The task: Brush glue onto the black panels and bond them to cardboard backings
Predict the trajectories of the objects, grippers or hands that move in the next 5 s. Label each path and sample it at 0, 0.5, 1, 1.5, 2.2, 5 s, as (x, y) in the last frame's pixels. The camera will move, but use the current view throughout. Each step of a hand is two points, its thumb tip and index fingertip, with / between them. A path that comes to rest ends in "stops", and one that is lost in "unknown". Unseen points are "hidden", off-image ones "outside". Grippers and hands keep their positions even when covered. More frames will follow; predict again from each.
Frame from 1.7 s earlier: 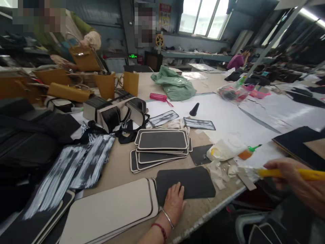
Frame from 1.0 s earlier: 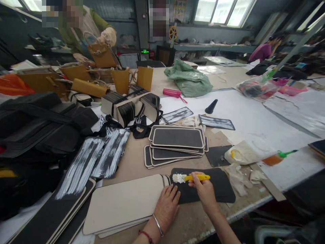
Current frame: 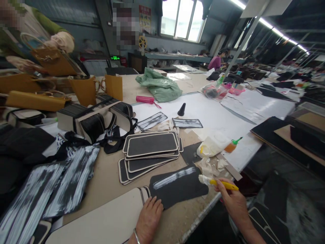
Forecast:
yellow-handled glue brush: (218, 183) (181, 197) (223, 177) (182, 189) (178, 201) hidden
left hand: (159, 207)/(164, 206) (162, 212)/(166, 209) (163, 213)/(166, 209) (161, 215)/(166, 209) (160, 217)/(166, 207) (159, 218)/(165, 209)
right hand: (218, 181)/(218, 180) (183, 194)/(182, 194) (221, 176)/(220, 176) (184, 184)/(184, 185) (179, 200)/(177, 200) unknown

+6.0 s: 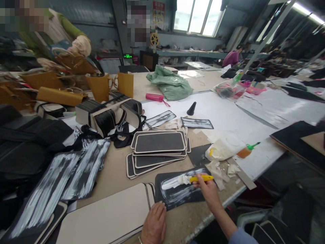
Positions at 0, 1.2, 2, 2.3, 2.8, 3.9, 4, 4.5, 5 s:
yellow-handled glue brush: (196, 179) (209, 196) (183, 208) (198, 204) (231, 190) (228, 183) (227, 183) (196, 191) (216, 183)
left hand: (159, 220)/(167, 210) (160, 220)/(167, 209) (160, 219)/(167, 209) (160, 219)/(167, 210) (161, 219)/(167, 210) (164, 214)/(166, 208) (162, 210)/(163, 203) (164, 201)/(162, 196) (161, 207)/(161, 207)
right hand: (197, 175)/(196, 176) (205, 199)/(201, 193) (186, 207)/(184, 204) (200, 202)/(199, 201) (231, 188)/(231, 188) (228, 183)/(226, 181) (226, 184)/(224, 181) (196, 188)/(195, 188) (216, 181)/(215, 181)

